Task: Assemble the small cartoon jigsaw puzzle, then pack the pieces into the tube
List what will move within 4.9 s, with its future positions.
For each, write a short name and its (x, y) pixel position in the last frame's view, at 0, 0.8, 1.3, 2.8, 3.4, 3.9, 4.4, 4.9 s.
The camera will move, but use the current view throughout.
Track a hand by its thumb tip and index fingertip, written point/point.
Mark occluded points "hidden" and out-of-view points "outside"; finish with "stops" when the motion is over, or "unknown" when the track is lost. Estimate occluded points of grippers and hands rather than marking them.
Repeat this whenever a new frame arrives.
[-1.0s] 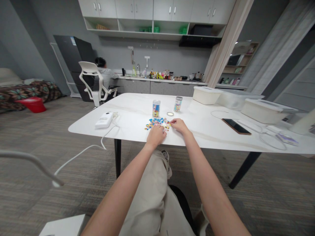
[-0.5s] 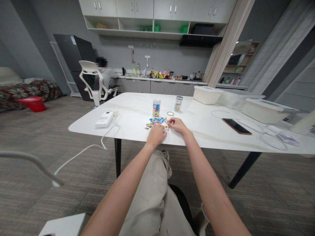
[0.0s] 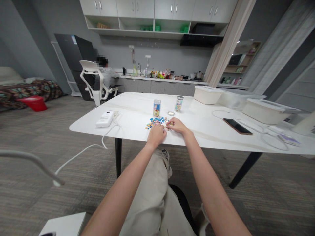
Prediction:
left hand: (164, 130)/(164, 130) (163, 130)/(162, 130) (164, 130)/(164, 130) (156, 126)/(151, 119) (155, 127)/(157, 123) (148, 121)/(149, 120) (146, 125)/(147, 125) (150, 124)/(152, 125)
right hand: (168, 126)/(166, 126) (167, 127)/(166, 128) (168, 127)/(166, 126) (170, 123)/(166, 123) (164, 125)/(162, 123) (165, 123)/(164, 124) (170, 119)/(167, 120) (177, 122)/(173, 121)

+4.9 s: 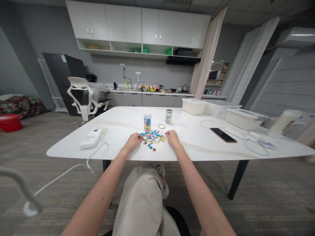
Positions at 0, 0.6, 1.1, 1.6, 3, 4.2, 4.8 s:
left hand: (142, 140)/(143, 141) (144, 139)/(146, 140) (146, 139)/(148, 138) (145, 139)/(147, 137) (147, 142)/(145, 139) (142, 139)/(142, 140) (149, 147)/(147, 139)
right hand: (168, 135)/(165, 135) (161, 135)/(157, 134) (154, 135)/(153, 133) (154, 135)/(151, 134) (163, 129)/(162, 137) (159, 130)/(156, 134) (157, 136)/(154, 135)

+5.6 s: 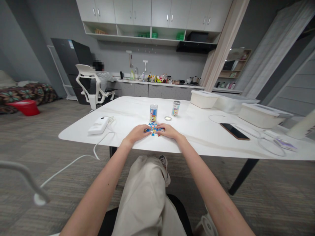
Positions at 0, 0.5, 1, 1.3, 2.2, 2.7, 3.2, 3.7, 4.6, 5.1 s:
open cartoon puzzle tube with blue label: (154, 113) (154, 113) (154, 113) (154, 113) (154, 113) (154, 113) (154, 113) (151, 112) (165, 124) (162, 127)
left hand: (151, 132)/(152, 130) (147, 128)/(149, 127) (142, 129)/(146, 129) (145, 130)/(147, 130) (145, 130)/(147, 129) (145, 132)/(148, 128) (150, 133)/(149, 129) (146, 134)/(146, 131) (154, 128)/(150, 127) (156, 127)/(153, 126)
right hand: (157, 133)/(155, 129) (156, 131)/(153, 127) (155, 133)/(153, 132) (158, 131)/(155, 131) (157, 131)/(156, 126) (151, 127)/(151, 123) (153, 127)/(153, 122) (147, 114)/(152, 109) (166, 129)/(165, 120) (163, 131)/(160, 121)

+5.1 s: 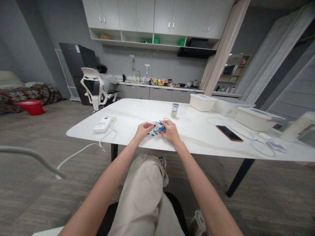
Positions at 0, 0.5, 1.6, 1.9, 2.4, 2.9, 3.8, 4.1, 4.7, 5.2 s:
open cartoon puzzle tube with blue label: (160, 127) (167, 119) (169, 121) (164, 123) (158, 129) (164, 119) (168, 120) (168, 120) (165, 121) (158, 129)
left hand: (155, 127)/(153, 126) (150, 128)/(148, 127) (148, 127)/(146, 130) (150, 124)/(148, 125) (154, 129)/(151, 128) (144, 129)/(145, 126) (149, 130)/(146, 129) (149, 131)/(147, 131) (146, 125)/(146, 126) (152, 126)/(150, 126)
right hand: (161, 131)/(159, 122) (165, 123)/(169, 116) (166, 123)/(170, 118) (163, 128)/(164, 119) (157, 133)/(156, 123) (162, 124)/(166, 117) (165, 123)/(170, 117) (164, 123)/(170, 117) (162, 125)/(166, 117) (157, 132)/(156, 123)

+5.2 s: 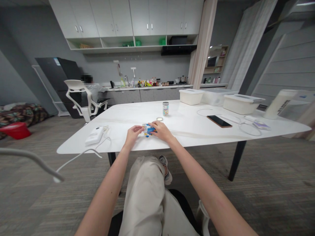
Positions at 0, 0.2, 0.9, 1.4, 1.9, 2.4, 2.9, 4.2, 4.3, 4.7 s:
open cartoon puzzle tube with blue label: (150, 130) (150, 130) (150, 125) (157, 119) (160, 119) (160, 119) (159, 120) (158, 120) (157, 121) (152, 122)
left hand: (145, 128)/(143, 128) (146, 129)/(144, 129) (139, 129)/(140, 128) (143, 132)/(143, 131) (148, 135)/(148, 133) (148, 136)/(146, 134) (145, 136)/(145, 135) (145, 135)/(145, 132) (145, 136)/(146, 133) (145, 131)/(143, 131)
right hand: (151, 133)/(148, 124) (151, 133)/(147, 125) (151, 130)/(149, 121) (156, 122)/(160, 114) (158, 121)/(164, 113) (157, 122)/(163, 115) (157, 122)/(162, 115) (156, 123)/(160, 116) (155, 124)/(159, 116) (153, 127)/(153, 118)

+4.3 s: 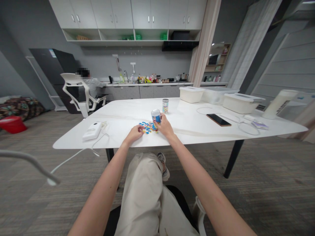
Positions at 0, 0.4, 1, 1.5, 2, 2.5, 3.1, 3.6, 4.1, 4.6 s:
open cartoon puzzle tube with blue label: (156, 118) (151, 119) (147, 126) (159, 115) (160, 115) (153, 119) (148, 127) (157, 115) (160, 114) (156, 116)
left hand: (144, 133)/(145, 130) (144, 128)/(142, 128) (143, 127)/(139, 126) (145, 129)/(143, 129) (148, 134)/(147, 133) (148, 131)/(143, 131) (145, 128)/(140, 129) (145, 126)/(141, 131) (145, 131)/(146, 130) (145, 117)/(147, 118)
right hand: (154, 121)/(158, 113) (153, 124)/(152, 115) (150, 130)/(146, 121) (157, 117)/(162, 110) (158, 117)/(164, 110) (155, 123)/(154, 114) (150, 130)/(147, 122) (156, 118)/(161, 110) (158, 117)/(164, 111) (155, 120)/(158, 112)

